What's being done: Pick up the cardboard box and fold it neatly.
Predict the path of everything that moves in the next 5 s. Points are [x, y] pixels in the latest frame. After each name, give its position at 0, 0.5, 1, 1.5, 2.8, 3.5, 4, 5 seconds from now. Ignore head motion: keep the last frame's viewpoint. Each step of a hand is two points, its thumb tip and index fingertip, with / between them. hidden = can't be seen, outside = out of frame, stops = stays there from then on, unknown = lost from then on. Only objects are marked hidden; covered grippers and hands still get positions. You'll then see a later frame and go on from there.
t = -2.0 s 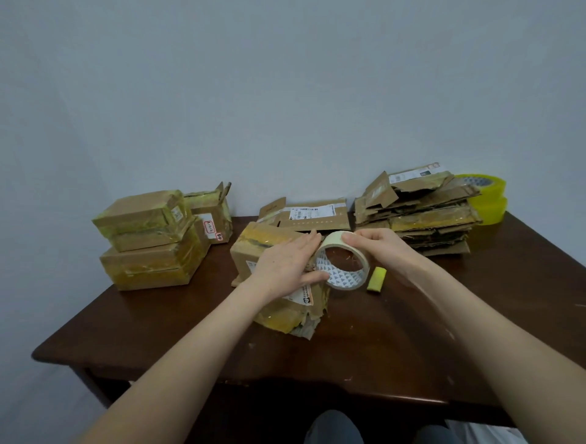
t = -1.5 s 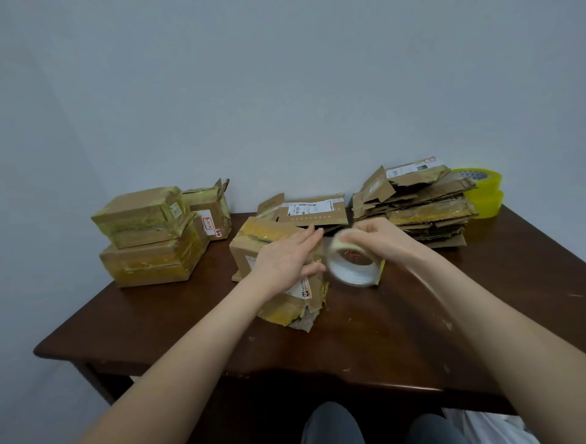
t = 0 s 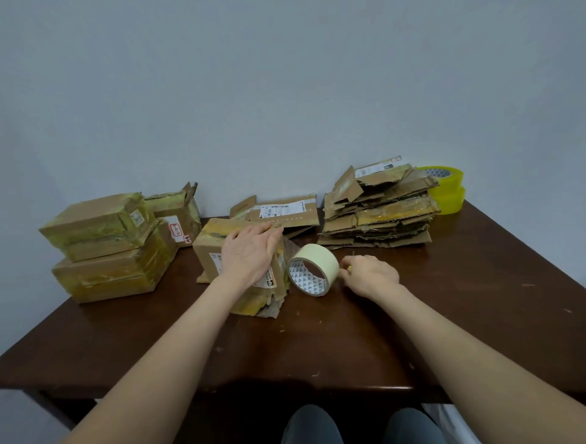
small cardboard box with yellow tape: [243, 265] [240, 258] [240, 258] [244, 258] [269, 227] [270, 225] [272, 232] [272, 232]
nearly used-up pale tape roll: [313, 270] [313, 270] [314, 272] [340, 268] [337, 266] [332, 261] [365, 259] [403, 246]
yellow utility knife: hidden [319, 201] [276, 201] [274, 222] [307, 249] [304, 251] [309, 280] [298, 289]
left hand: [277, 230]/[280, 224] [303, 206]/[303, 216] [274, 208]/[276, 225] [272, 230]/[270, 244] [299, 244]/[298, 240] [298, 246]/[299, 240] [305, 279]/[306, 264] [388, 210]/[380, 219]
right hand: [339, 267]/[341, 263] [314, 218]/[328, 220] [300, 238]/[318, 237] [315, 248]/[316, 242] [323, 237]/[320, 242] [321, 233]/[319, 239] [355, 227]/[354, 232] [381, 230]/[400, 209]

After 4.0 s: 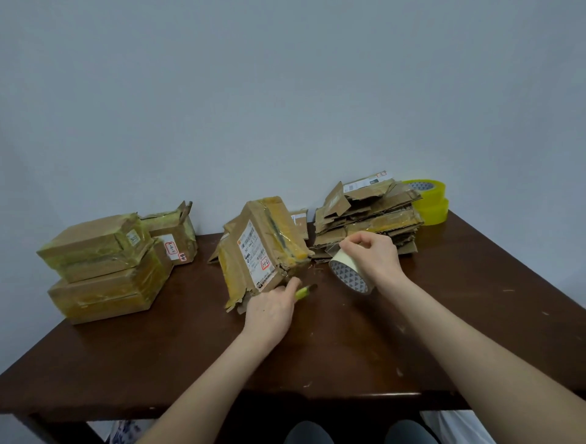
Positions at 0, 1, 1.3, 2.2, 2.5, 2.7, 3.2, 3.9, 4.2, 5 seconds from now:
small cardboard box with yellow tape: [263, 249] [263, 249] [288, 245] [235, 244] [230, 261] [232, 264] [215, 286] [221, 286] stops
nearly used-up pale tape roll: [352, 270] [382, 258] [393, 265] [427, 284] stops
yellow utility knife: [301, 293] [291, 303] stops
left hand: [297, 292]/[298, 278] [371, 223]/[365, 232] [308, 195]/[298, 191] [205, 219]/[194, 224] [197, 255]/[182, 249] [205, 257]/[193, 261] [191, 261]/[162, 245] [182, 266]/[170, 243] [218, 272]/[220, 251] [187, 255]/[184, 273]
right hand: [342, 240]/[341, 245] [366, 242]/[383, 222] [391, 278]/[395, 265] [255, 220]/[267, 218] [244, 249]/[261, 254] [234, 255]/[260, 251] [225, 258]/[245, 273] [216, 288]/[222, 240] [217, 283]/[223, 243] [228, 255]/[244, 256]

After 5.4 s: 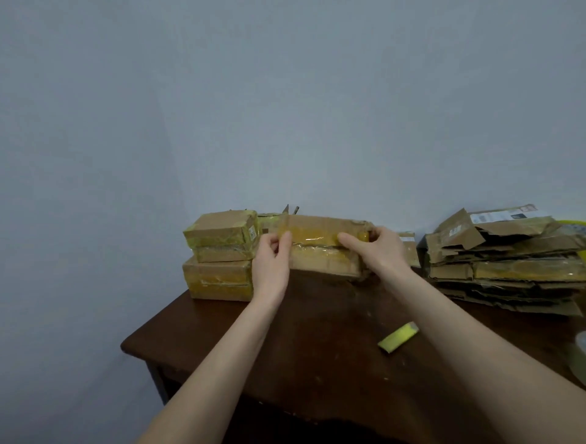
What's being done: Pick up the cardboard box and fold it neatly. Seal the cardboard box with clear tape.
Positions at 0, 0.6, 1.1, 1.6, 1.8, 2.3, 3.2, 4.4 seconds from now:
small cardboard box with yellow tape: [322, 245] [265, 177] [261, 200] [269, 203] stops
brown cardboard box with white shipping label: [407, 249] [407, 249] [407, 249] [369, 247] [368, 244] [390, 221] [430, 288] [459, 312]
left hand: [287, 231]/[285, 234] [232, 180]/[237, 160] [293, 190]/[297, 183] [335, 252]/[325, 253] [328, 246]/[322, 253] [384, 270]/[383, 269] [383, 259]/[346, 225] [372, 283]/[377, 280]
right hand: [333, 231]/[355, 236] [291, 190]/[291, 169] [322, 217]/[319, 203] [397, 244]/[415, 246] [400, 246]/[403, 246] [450, 236]/[455, 229] [498, 310]/[509, 280] [529, 316]/[516, 241]

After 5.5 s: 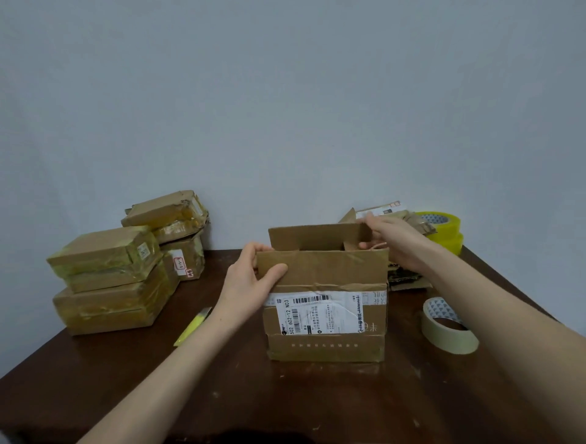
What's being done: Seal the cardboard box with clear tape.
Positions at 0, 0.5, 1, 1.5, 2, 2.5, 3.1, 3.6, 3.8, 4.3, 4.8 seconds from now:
brown cardboard box with white shipping label: [325, 298] [329, 307] stops
nearly used-up pale tape roll: [450, 325] [450, 325] [450, 325] [450, 325] [450, 325] [384, 228] [336, 239] [315, 241] [314, 242] [310, 245] [307, 238]
left hand: [282, 264]/[274, 254] [294, 261]/[281, 239] [320, 273]/[310, 247] [331, 293]/[322, 249] [341, 295]/[336, 248] [334, 294]/[331, 247] [309, 224]/[306, 235] [254, 239]/[256, 248] [253, 248]/[254, 257] [262, 271]/[264, 283] [307, 257]/[290, 229]
right hand: [362, 213]/[352, 227] [355, 277]/[355, 247] [343, 302]/[349, 250] [341, 294]/[349, 250] [423, 273]/[421, 266] [402, 205]/[388, 212] [322, 205]/[335, 226] [297, 225]/[297, 209] [289, 224]/[290, 214] [277, 232]/[284, 228] [296, 232]/[306, 210]

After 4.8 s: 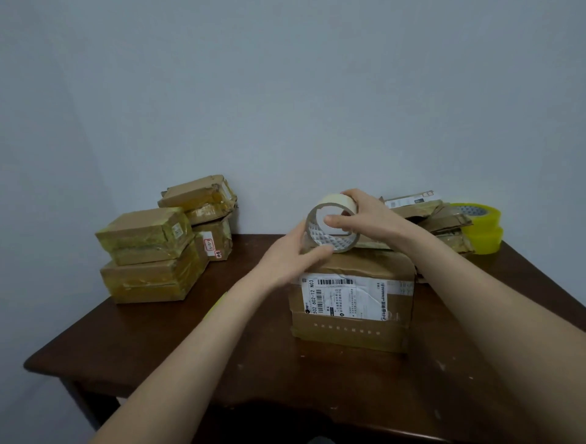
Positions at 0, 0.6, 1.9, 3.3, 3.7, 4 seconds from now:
brown cardboard box with white shipping label: [353, 295] [354, 292] [350, 288] [306, 270] stops
nearly used-up pale tape roll: [332, 223] [405, 230] [448, 274] [396, 286] [392, 294] [393, 293]
left hand: [332, 242]/[315, 214] [338, 275]/[326, 231] [405, 289]/[375, 237] [356, 270]/[347, 229] [354, 271]/[346, 232] [353, 269]/[354, 233]
right hand: [322, 218]/[332, 196] [375, 214]/[371, 205] [432, 251]/[426, 244] [381, 258]/[378, 252] [371, 266]/[369, 267] [379, 257]/[375, 263]

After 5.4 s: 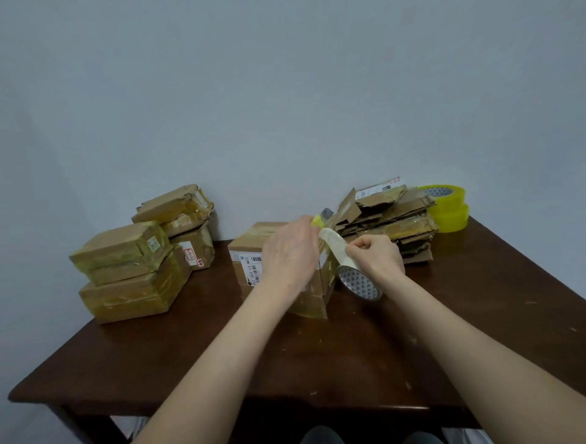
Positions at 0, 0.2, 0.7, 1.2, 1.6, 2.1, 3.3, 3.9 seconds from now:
nearly used-up pale tape roll: [360, 278] [363, 277] [371, 272] [409, 275] [418, 277] [477, 293] [500, 307] [500, 307]
yellow utility knife: [319, 221] [336, 230] [349, 267] [361, 300] [368, 311] stops
full yellow tape roll: [441, 197] [441, 197] [441, 197] [441, 197] [441, 197] [441, 197] [440, 193] [454, 152]
left hand: [316, 219]/[309, 219] [333, 231]/[329, 224] [328, 237]/[331, 236] [363, 298]/[358, 288] [401, 242]/[405, 247] [423, 262]/[433, 257] [417, 164]/[426, 155] [416, 150]/[392, 133]
right hand: [350, 246]/[347, 255] [355, 244]/[350, 251] [370, 237]/[361, 244] [409, 240]/[406, 245] [416, 251]/[417, 235] [472, 269]/[472, 270] [439, 208]/[434, 193] [454, 157]/[463, 146]

